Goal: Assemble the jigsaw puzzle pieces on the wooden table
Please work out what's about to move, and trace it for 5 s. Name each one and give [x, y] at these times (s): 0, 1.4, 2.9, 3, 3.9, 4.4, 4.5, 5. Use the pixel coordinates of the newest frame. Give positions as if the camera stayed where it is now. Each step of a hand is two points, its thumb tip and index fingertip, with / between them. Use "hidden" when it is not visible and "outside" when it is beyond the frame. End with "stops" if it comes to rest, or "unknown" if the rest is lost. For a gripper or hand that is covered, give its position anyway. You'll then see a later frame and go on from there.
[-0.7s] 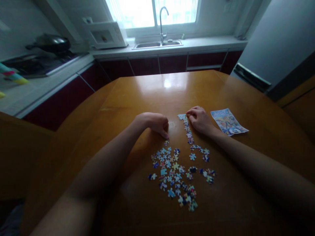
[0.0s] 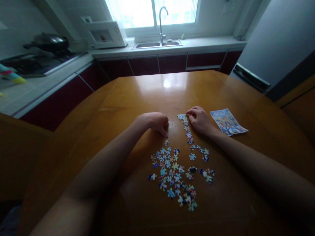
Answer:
left hand: [167, 138]/[163, 131] [164, 137]/[173, 111] [175, 174]/[172, 173] [175, 175]/[172, 173] [176, 171]/[184, 173] [166, 150]/[164, 155] [160, 137]/[159, 138] [155, 126]/[155, 129]

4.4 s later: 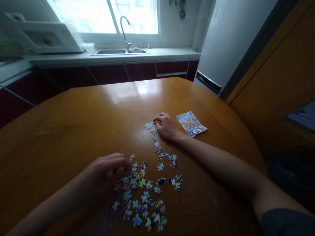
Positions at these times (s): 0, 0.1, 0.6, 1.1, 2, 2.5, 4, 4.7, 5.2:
small blue-purple jigsaw piece: hidden [122, 157] [110, 165] stops
left hand: [129, 172]/[128, 177] [123, 156]/[124, 157] [118, 144]/[120, 147] [120, 149]/[123, 150] [120, 149]/[124, 148] [120, 150]/[121, 151] [121, 151]/[122, 153] [122, 168]/[123, 166] [123, 176]/[127, 176]

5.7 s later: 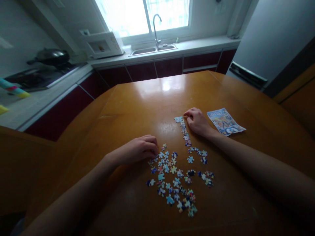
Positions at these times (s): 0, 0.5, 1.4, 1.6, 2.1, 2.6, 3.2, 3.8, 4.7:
light blue patterned jigsaw piece: [157, 157] [157, 155] [165, 132] [175, 123] [177, 122] stops
left hand: [156, 155]/[157, 158] [156, 155]/[158, 157] [164, 132]/[164, 133] [174, 124]/[174, 125] [177, 121]/[177, 121] [178, 121]/[178, 121] [178, 124]/[180, 123] [179, 123]/[181, 124] [170, 121]/[179, 124]

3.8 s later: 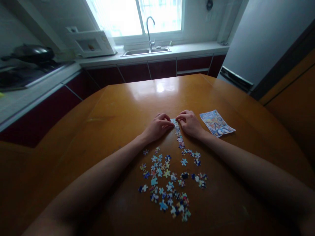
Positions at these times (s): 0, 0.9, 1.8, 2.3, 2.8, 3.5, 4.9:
left hand: [173, 126]/[175, 126] [164, 124]/[172, 126] [165, 124]/[174, 126] [164, 124]/[173, 126] [163, 124]/[172, 122] [164, 122]/[171, 121] [169, 122]/[171, 124]

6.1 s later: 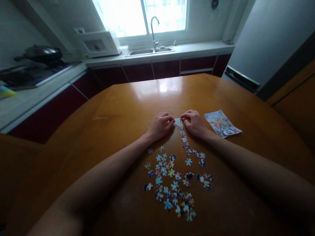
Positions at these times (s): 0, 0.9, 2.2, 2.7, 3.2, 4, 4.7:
left hand: [174, 121]/[174, 124] [174, 121]/[174, 124] [174, 121]/[174, 124] [174, 122]/[175, 124] [174, 124]/[175, 124] [176, 127]/[176, 128] [178, 129]/[173, 132]

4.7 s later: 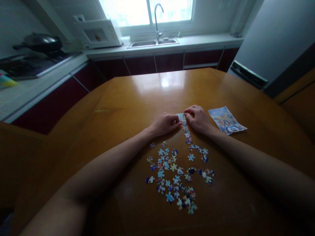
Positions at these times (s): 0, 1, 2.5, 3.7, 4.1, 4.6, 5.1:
white and blue mottled jigsaw piece: [174, 159] [173, 159] hidden [180, 115] [180, 116] [178, 122] [178, 122]
left hand: [181, 124]/[176, 127] [183, 160]/[175, 163] [178, 157]/[177, 158] [181, 117]/[178, 116] [179, 118]/[179, 116] [179, 123]/[178, 122] [179, 123]/[179, 122]

